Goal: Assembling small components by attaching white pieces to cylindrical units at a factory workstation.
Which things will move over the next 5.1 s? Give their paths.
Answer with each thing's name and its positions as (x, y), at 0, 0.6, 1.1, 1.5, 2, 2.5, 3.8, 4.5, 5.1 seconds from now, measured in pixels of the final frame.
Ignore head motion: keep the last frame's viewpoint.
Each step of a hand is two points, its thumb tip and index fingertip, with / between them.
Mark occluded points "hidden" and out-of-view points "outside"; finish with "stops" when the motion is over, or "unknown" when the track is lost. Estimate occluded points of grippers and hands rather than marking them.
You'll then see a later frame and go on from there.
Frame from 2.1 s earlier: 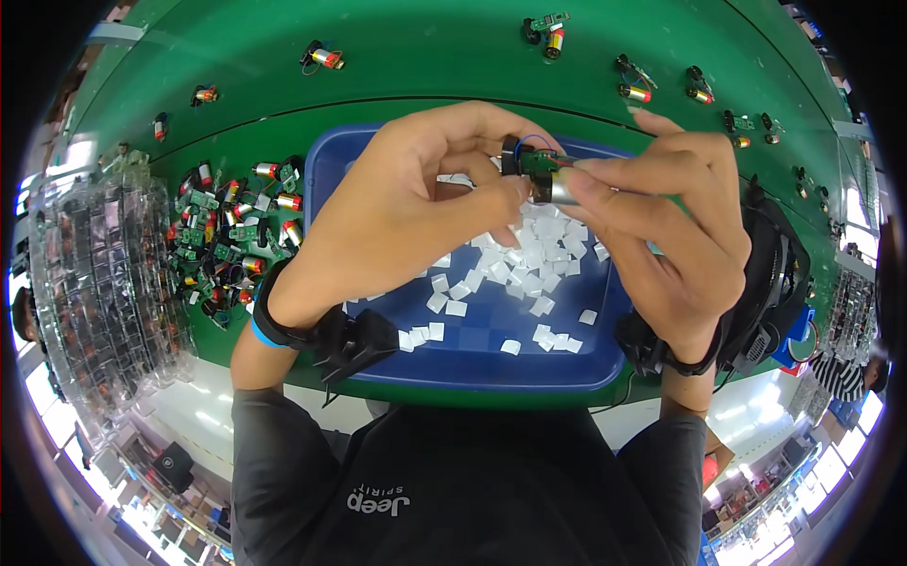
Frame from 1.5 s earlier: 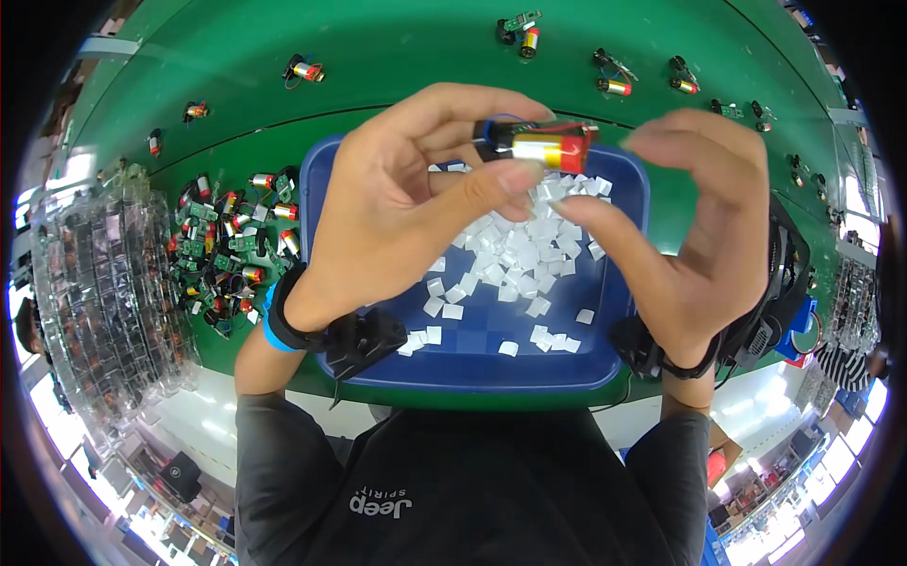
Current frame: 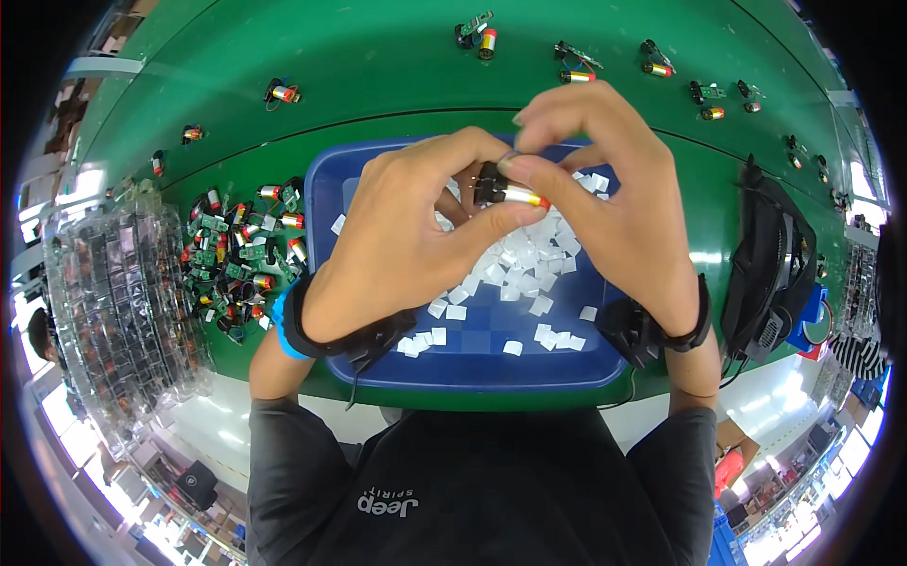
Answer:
battery and circuit board unit: (510, 188) (424, 110) (340, 49) stops
battery and circuit board unit: (478, 35) (465, 32) (501, 125) (493, 102) (482, 136) (478, 129) (470, 170) (484, 146) (500, 165)
small white square piece: hidden hidden hidden (531, 136) (549, 130) (565, 125) hidden hidden hidden
left hand: (516, 208)/(511, 164) (470, 43)/(455, 18) (476, 153)/(479, 135) (445, 143)/(440, 101) (492, 180)/(484, 162) (478, 183)/(478, 146) (494, 206)/(503, 143) (500, 183)/(510, 123) (498, 187)/(495, 128)
right hand: (528, 169)/(531, 133) (553, 146)/(556, 118) (539, 158)/(544, 132) (552, 166)/(541, 119) (533, 171)/(540, 151) (585, 139)/(588, 113) (554, 176)/(531, 155) (559, 193)/(576, 157) (529, 187)/(513, 165)

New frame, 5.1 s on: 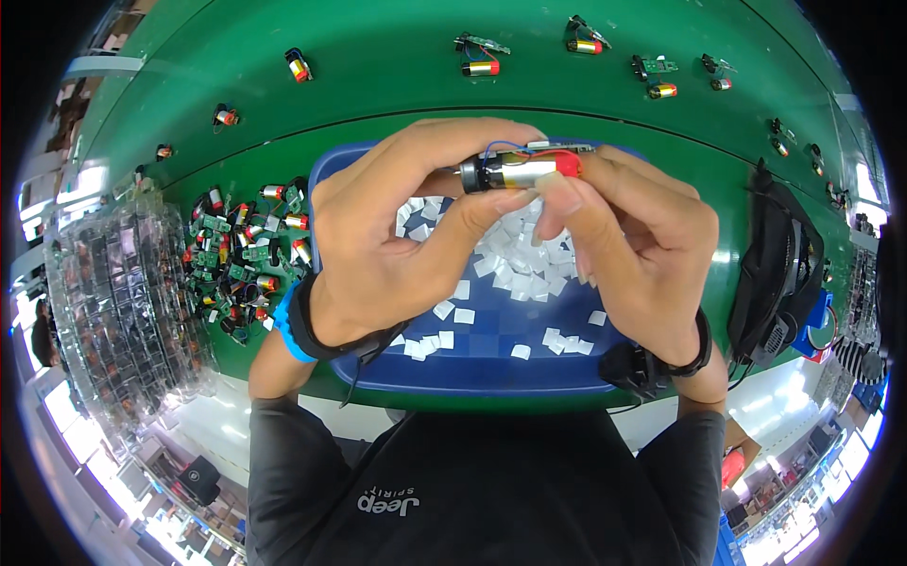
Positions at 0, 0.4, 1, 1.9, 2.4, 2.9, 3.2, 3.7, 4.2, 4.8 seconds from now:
battery and circuit board unit: (524, 168) (491, 114) (415, 96) (272, 86) stops
battery and circuit board unit: (480, 57) (480, 57) (463, 61) (539, 127) (567, 150) (538, 143) (538, 141) (565, 164) (545, 189) (512, 175)
left hand: (518, 189)/(516, 129) (488, 122)/(480, 77) (458, 50)/(440, 24) (500, 155)/(512, 79) (520, 213)/(537, 131) (520, 184)/(522, 154) (507, 196)/(512, 153) (510, 178)/(520, 159) (494, 181)/(505, 173) (508, 186)/(531, 159)
right hand: (550, 190)/(532, 167) (544, 182)/(535, 156) (559, 197)/(561, 153) (571, 166)/(561, 143) (592, 179)/(584, 155) (576, 196)/(581, 174) (568, 186)/(583, 170) (606, 135)/(595, 107) (561, 207)/(555, 166) (572, 192)/(552, 152)

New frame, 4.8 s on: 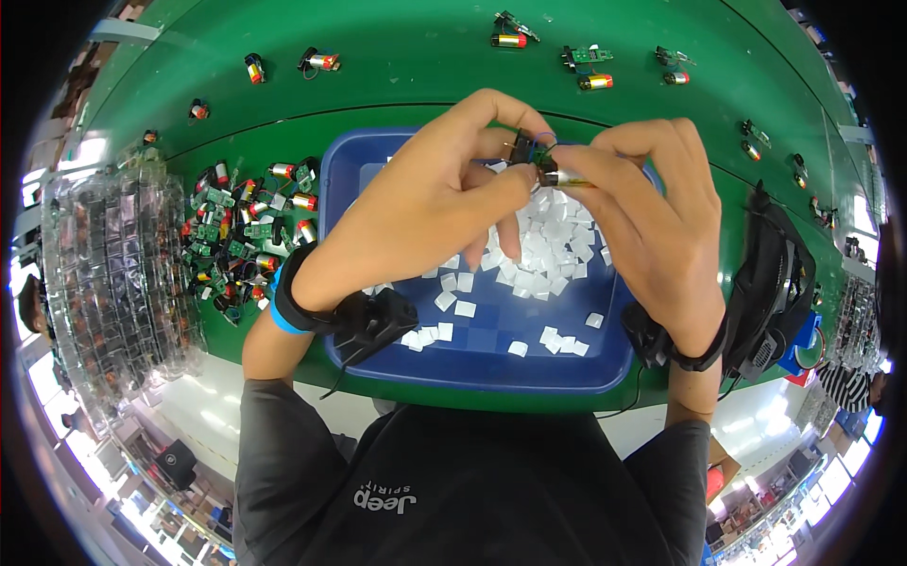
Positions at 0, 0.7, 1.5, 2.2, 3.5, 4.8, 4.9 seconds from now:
battery and circuit board unit: (546, 161) (556, 164) (599, 167) (398, 27) (309, 37) stops
battery and circuit board unit: (512, 31) (512, 31) (512, 31) (512, 31) (591, 142) (594, 166) (616, 151)
left hand: (528, 179)/(549, 158) (568, 195)/(585, 150) (556, 182)/(579, 128) (425, 33)/(408, 17) (548, 175)/(574, 80) (552, 208)/(583, 114) (549, 212)/(584, 128)
right hand: (583, 191)/(571, 151) (601, 196)/(591, 156) (610, 180)/(580, 166) (565, 221)/(565, 165) (623, 154)/(604, 154) (614, 219)/(612, 185) (622, 216)/(621, 179)

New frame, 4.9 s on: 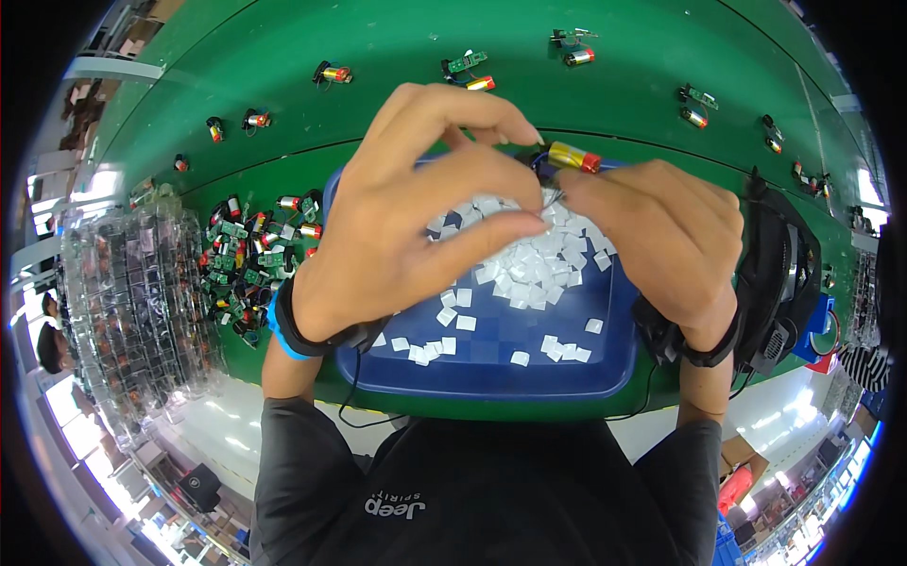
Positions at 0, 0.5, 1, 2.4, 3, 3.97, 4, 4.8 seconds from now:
battery and circuit board unit: (564, 161) (534, 162) (526, 160) (518, 188) (525, 145) (349, 58) (337, 64) (314, 88)
battery and circuit board unit: (468, 71) (468, 71) (468, 71) (468, 71) (468, 71) (468, 71) (468, 71) (484, 139)
left hand: (519, 225)/(539, 145) (524, 194)/(520, 187) (513, 188)/(507, 171) (521, 216)/(541, 175) (522, 179)/(537, 129) (373, 73)/(369, 64) (353, 75)/(347, 70) (459, 146)/(458, 105)
right hand: (595, 222)/(585, 186) (571, 221)/(576, 189) (580, 198)/(574, 170) (576, 212)/(552, 175) (586, 203)/(603, 167) (537, 209)/(521, 175) (531, 219)/(517, 174) (532, 182)/(536, 146)

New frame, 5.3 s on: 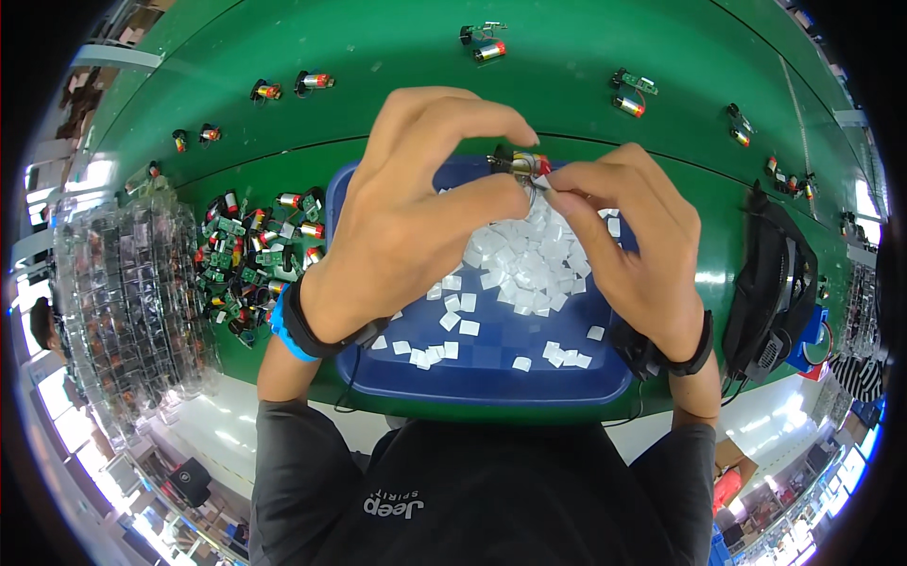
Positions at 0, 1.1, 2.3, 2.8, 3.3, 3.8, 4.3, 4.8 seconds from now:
battery and circuit board unit: (522, 166) (588, 174) (569, 217) (544, 217) (562, 231) (567, 217) (573, 218) (580, 215)
left hand: (482, 189)/(508, 192) (525, 215)/(551, 165) (524, 174)/(545, 167) (529, 244)/(560, 200) (559, 259)/(564, 194) (552, 237)/(562, 160) (527, 226)/(549, 159) (530, 220)/(561, 159)
right hand: (562, 200)/(567, 183) (602, 175)/(589, 137) (588, 258)/(594, 231) (589, 237)/(588, 221) (594, 242)/(598, 222) (572, 261)/(589, 226) (597, 217)/(599, 166) (596, 218)/(607, 173)

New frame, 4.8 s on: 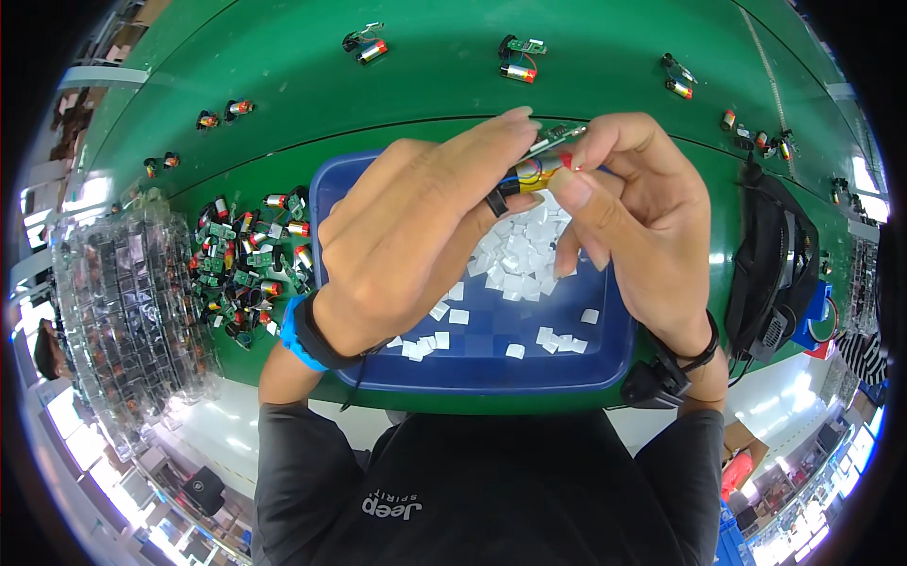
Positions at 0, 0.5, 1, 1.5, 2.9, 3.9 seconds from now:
battery and circuit board unit: (536, 168) (532, 163) (538, 169) (512, 174) (303, 92) (303, 92)
battery and circuit board unit: (366, 44) (366, 44) (366, 44) (366, 44) (516, 144) (511, 134)
left hand: (501, 190)/(520, 123) (503, 192)/(513, 121) (503, 188)/(521, 135) (510, 177)/(521, 158) (497, 188)/(515, 83) (503, 175)/(509, 168)
right hand: (563, 179)/(572, 136) (560, 178)/(589, 135) (562, 177)/(578, 123) (522, 214)/(533, 144) (558, 186)/(559, 153) (564, 188)/(563, 165)

